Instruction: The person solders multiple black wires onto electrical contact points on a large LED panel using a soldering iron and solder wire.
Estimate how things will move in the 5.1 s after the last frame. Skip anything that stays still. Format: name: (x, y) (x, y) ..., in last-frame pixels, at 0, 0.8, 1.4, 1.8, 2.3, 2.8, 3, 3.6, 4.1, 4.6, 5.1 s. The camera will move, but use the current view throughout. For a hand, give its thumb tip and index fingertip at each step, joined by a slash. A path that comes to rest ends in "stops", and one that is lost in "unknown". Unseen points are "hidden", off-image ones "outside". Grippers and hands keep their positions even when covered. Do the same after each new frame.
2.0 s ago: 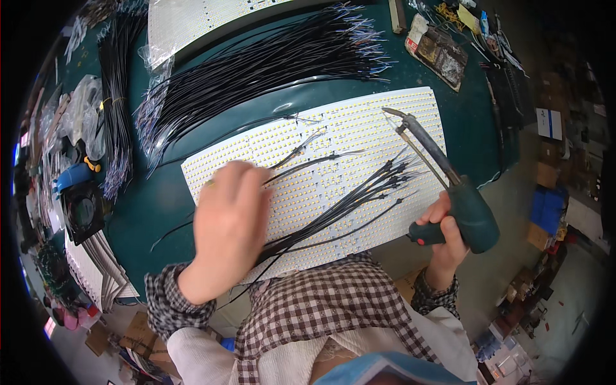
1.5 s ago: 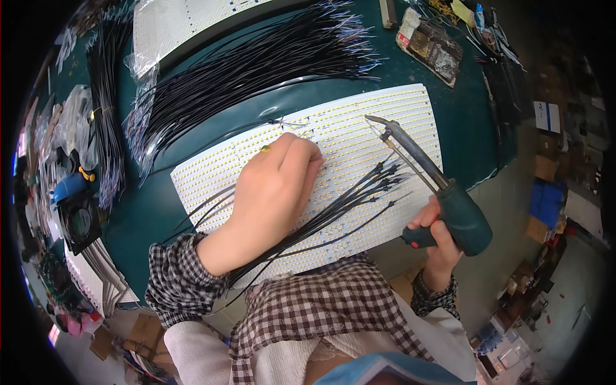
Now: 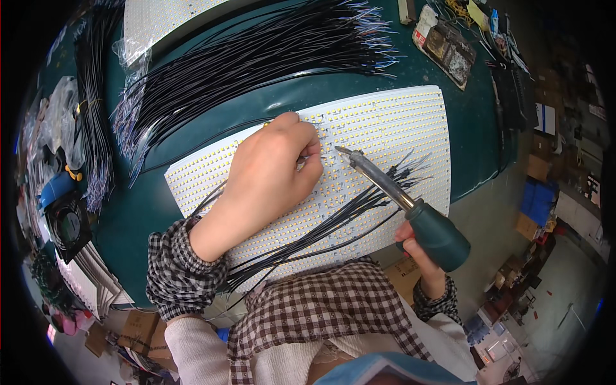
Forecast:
green soldering gun: (416, 210) (404, 213) (402, 214) (409, 211) (425, 205) (419, 207) (408, 211) (404, 211) (403, 212) (413, 214) (427, 207)
black two-core wire: (218, 193) (217, 193) (217, 192) (217, 192) (223, 203) (226, 198) (226, 197) (227, 196) (228, 196) (229, 198) (236, 197)
left hand: (312, 156)/(307, 153) (311, 158)/(306, 154) (308, 157)/(304, 154) (311, 157)/(306, 156) (312, 169)/(311, 162) (313, 156)/(307, 152) (312, 156)/(307, 153) (314, 157)/(307, 155) (315, 158)/(308, 155) (315, 158)/(310, 155) (301, 191)/(328, 162)

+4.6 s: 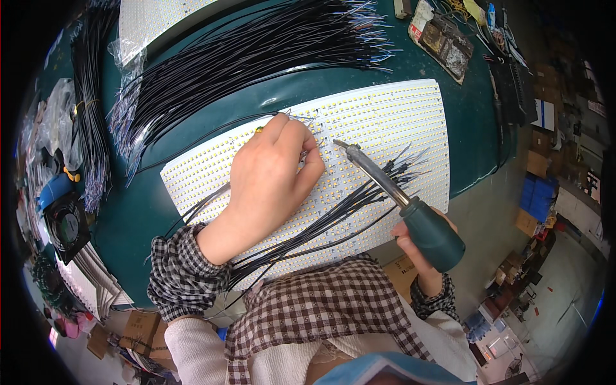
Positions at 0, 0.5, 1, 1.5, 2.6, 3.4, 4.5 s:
green soldering gun: (410, 207) (424, 200) (427, 198) (429, 196) (454, 188) (462, 194) (416, 209)
black two-core wire: (221, 192) (228, 191) (235, 185) (240, 182) stops
black two-core wire: hidden hidden hidden hidden (267, 208) (251, 209) (229, 210)
left hand: (310, 152)/(304, 149) (296, 185)/(322, 155) (301, 186)/(320, 152) (302, 189)/(323, 157) (262, 216)/(255, 210) (336, 180)/(337, 168) (308, 170)/(305, 167)
right hand: (386, 238)/(402, 212) (397, 232)/(405, 217) (397, 230)/(408, 208) (399, 228)/(412, 206) (436, 221)/(427, 202) (440, 229)/(436, 214) (392, 240)/(399, 222)

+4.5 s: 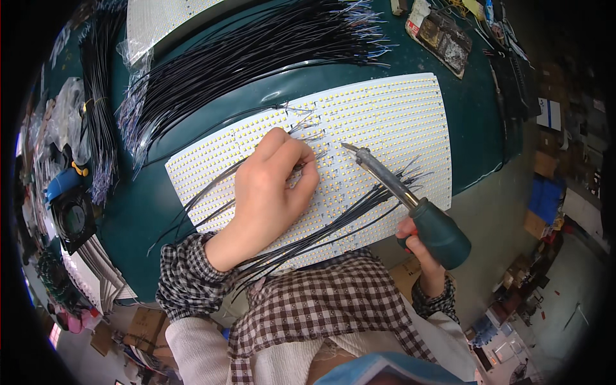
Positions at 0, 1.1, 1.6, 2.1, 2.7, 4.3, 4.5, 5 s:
green soldering gun: (420, 207) (408, 212) (403, 212) (408, 214) (421, 208) (401, 215) (401, 216) (415, 214)
black two-core wire: (231, 204) (222, 195) (222, 194) (222, 195) (223, 195) (231, 191) stops
right hand: (395, 238)/(403, 220) (385, 242)/(401, 218) (383, 245)/(399, 216) (384, 244)/(401, 217) (394, 239)/(404, 216) (378, 247)/(398, 218) (378, 246)/(398, 217) (390, 245)/(402, 222)

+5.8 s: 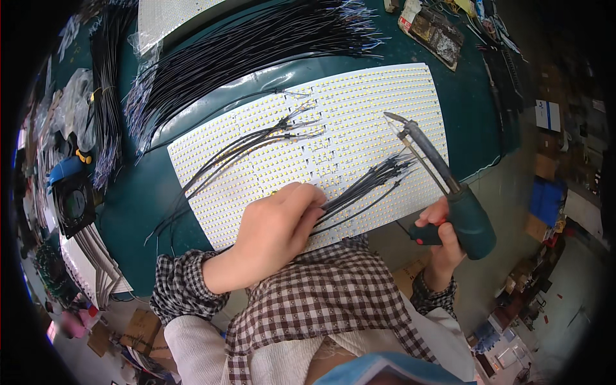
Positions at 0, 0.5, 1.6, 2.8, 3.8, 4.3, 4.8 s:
green soldering gun: (457, 194) (452, 192) (444, 187) (423, 207) (409, 213) (403, 214) (400, 213)
black two-core wire: (320, 210) (228, 205) (234, 201) (234, 197) (233, 194) stops
left hand: (315, 213)/(317, 205) (311, 161)/(310, 149) (312, 158)/(307, 156) stops
right hand: (445, 227)/(432, 213) (437, 227)/(427, 208) (431, 223)/(421, 200) (399, 239)/(403, 226) (387, 242)/(403, 216) (386, 240)/(398, 218) (384, 238)/(397, 215)

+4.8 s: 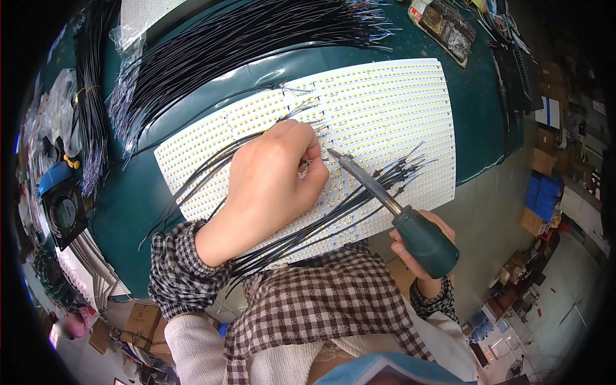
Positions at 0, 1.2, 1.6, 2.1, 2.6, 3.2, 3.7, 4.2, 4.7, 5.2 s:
green soldering gun: (402, 215) (419, 211) (419, 211) (411, 214) (407, 214) (405, 214) (411, 215) (438, 208) (468, 206) (460, 210)
black two-core wire: hidden hidden hidden hidden hidden hidden hidden hidden (316, 212) (306, 189)
right hand: (385, 240)/(400, 217) (395, 240)/(409, 210) (393, 240)/(406, 213) (386, 247)/(402, 218) (383, 246)/(402, 216) (380, 245)/(400, 217) (384, 245)/(403, 217) (408, 238)/(417, 220) (445, 239)/(440, 211) (440, 243)/(431, 222)

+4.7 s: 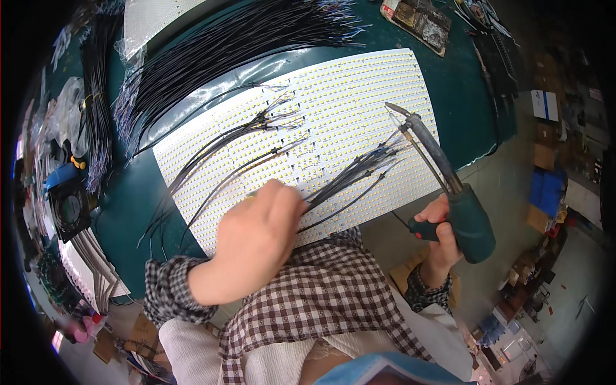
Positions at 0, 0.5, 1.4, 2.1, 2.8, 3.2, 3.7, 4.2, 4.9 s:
green soldering gun: (459, 193) (451, 198) (450, 192) (444, 196) (420, 208) (404, 216) (395, 217) (397, 218) (410, 210)
black two-core wire: (302, 203) (294, 183) (280, 186) (240, 203) (240, 207) stops
left hand: (300, 208)/(292, 204) (319, 185)/(320, 175) (324, 175)/(325, 167) (306, 170)/(300, 165) (297, 162)/(295, 160) (302, 165)/(298, 161) (301, 164)/(299, 161) (300, 168)/(298, 163) (303, 175)/(304, 166)
right hand: (437, 229)/(431, 201) (431, 232)/(423, 213) (432, 225)/(423, 211) (427, 230)/(419, 216) (397, 241)/(401, 220) (382, 245)/(394, 223) (384, 239)/(391, 220) (373, 248)/(391, 220) (386, 238)/(398, 213)

